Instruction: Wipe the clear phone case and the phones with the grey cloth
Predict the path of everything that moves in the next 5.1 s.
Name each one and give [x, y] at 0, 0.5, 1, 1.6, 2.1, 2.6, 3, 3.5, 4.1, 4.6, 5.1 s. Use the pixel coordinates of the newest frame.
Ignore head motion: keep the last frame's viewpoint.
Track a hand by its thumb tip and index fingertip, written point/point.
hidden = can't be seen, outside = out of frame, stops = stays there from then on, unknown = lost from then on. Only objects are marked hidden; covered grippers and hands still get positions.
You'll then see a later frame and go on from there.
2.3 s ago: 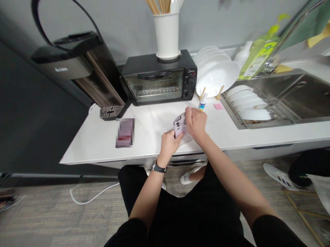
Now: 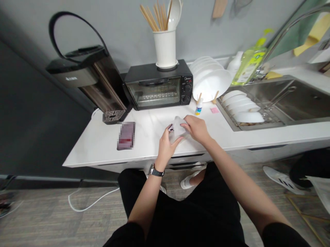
light pink smartphone: [174, 130] [175, 135] [177, 136] [177, 133] [171, 135] [176, 136] [177, 135] [179, 136] [175, 140] [178, 137] [175, 134]
grey cloth: [178, 127] [183, 128] [176, 128] [166, 140] [171, 133] [171, 138] [180, 128] [183, 128] [180, 133] [190, 125] [186, 127]
left hand: [181, 139]/[175, 129] [175, 144]/[170, 139] [173, 145]/[170, 141] [172, 144]/[171, 145] [169, 142]/[167, 140] [172, 144]/[171, 141] [174, 143]/[172, 140] [168, 146]/[173, 138] [173, 148]/[175, 145] [173, 145]/[173, 144] [172, 140]/[171, 134]
right hand: [184, 125]/[185, 124] [185, 129]/[185, 127] [180, 129]/[181, 129] [168, 136]/[171, 136] [172, 128]/[173, 127] [174, 135]/[174, 132] [189, 124]/[185, 124] [191, 128]/[186, 128] [182, 136]/[180, 136] [197, 127]/[190, 126] [193, 126]/[193, 132]

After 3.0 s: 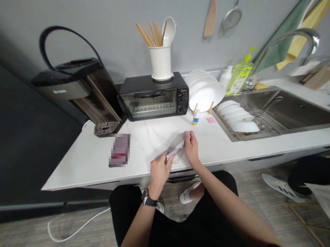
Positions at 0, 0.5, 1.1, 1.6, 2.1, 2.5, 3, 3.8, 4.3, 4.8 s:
grey cloth: [179, 142] [183, 143] [179, 149] [190, 140] [185, 142] [186, 142] [190, 138] [195, 136] [173, 144] [180, 142]
left hand: [173, 159]/[172, 155] [167, 163]/[172, 154] [172, 165]/[175, 162] [173, 163]/[173, 161] [171, 157]/[170, 150] [170, 155]/[168, 149] [163, 151]/[178, 150] [172, 159]/[166, 143] [178, 162]/[167, 144] [178, 164]/[165, 145]
right hand: [188, 138]/[184, 138] [192, 143]/[186, 142] [182, 152]/[180, 151] [198, 143]/[190, 141] [193, 141]/[194, 148] [193, 142]/[186, 145] [196, 144]/[185, 138] [196, 140]/[195, 138] [177, 160]/[175, 144] [179, 164]/[177, 148]

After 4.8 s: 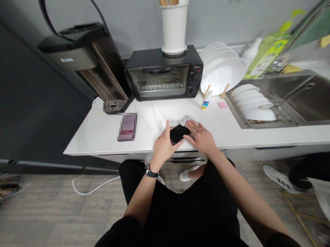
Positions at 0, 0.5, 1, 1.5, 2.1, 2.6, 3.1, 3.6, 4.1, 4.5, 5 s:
grey cloth: [186, 122] [178, 134] [185, 120] [179, 132] [178, 133] [186, 123] [187, 122] [178, 133] [179, 133] [183, 124] [178, 134]
right hand: [183, 143]/[183, 129] [179, 150]/[176, 136] [184, 142]/[183, 130] [183, 146]/[179, 132] [179, 148]/[176, 132] [180, 146]/[180, 129] [182, 145]/[180, 131] [180, 148]/[177, 133] [179, 150]/[175, 135] [182, 145]/[179, 131] [179, 146]/[175, 132]

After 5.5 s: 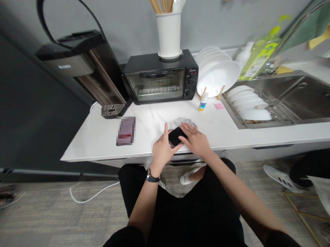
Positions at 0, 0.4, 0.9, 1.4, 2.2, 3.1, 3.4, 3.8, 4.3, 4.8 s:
grey cloth: [186, 124] [176, 138] [183, 123] [180, 130] [176, 138] [175, 130] [174, 132] [189, 123] [177, 138] [173, 141]
right hand: [179, 148]/[176, 133] [177, 155]/[174, 138] [179, 149]/[176, 134] [182, 154]/[179, 137] [184, 155]/[178, 140] [180, 149]/[176, 134] [179, 150]/[175, 136] [183, 149]/[181, 133] [182, 155]/[177, 140] [180, 155]/[178, 135]

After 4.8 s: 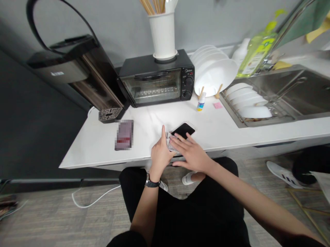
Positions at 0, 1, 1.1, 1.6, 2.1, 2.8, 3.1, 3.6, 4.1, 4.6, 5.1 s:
light pink smartphone: [181, 134] [181, 135] [179, 136] [181, 135] [181, 135] [181, 134] [181, 135] [180, 135] [177, 136] [175, 140] [172, 133]
grey cloth: [172, 141] [171, 142] [184, 125] [171, 138] [170, 141] [170, 139] [170, 143] [174, 131] [177, 127] [183, 126] [184, 129]
left hand: [178, 146]/[164, 128] [178, 147]/[163, 129] [179, 147]/[164, 129] [177, 147]/[163, 129] [176, 146]/[163, 129] [178, 147]/[163, 129] [176, 146]/[163, 129] [176, 147]/[164, 129] [178, 147]/[163, 129] [176, 147]/[163, 127] [180, 140]/[164, 118]
right hand: [180, 156]/[177, 135] [176, 158]/[175, 136] [178, 152]/[178, 133] [178, 155]/[176, 136] [177, 160]/[174, 138] [177, 154]/[175, 137] [176, 155]/[174, 137] [174, 155]/[176, 135] [179, 150]/[177, 133] [191, 137]/[188, 127] [193, 136]/[189, 129]

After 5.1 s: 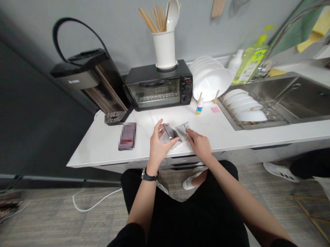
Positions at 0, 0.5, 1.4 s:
light pink smartphone: [171, 133] [180, 127] [180, 126]
grey cloth: [182, 131] [174, 116] [176, 114]
left hand: [177, 139]/[163, 120] [185, 129]/[180, 117] [188, 129]/[183, 117]
right hand: [190, 138]/[186, 131] [186, 123]/[178, 119] [188, 122]/[180, 117]

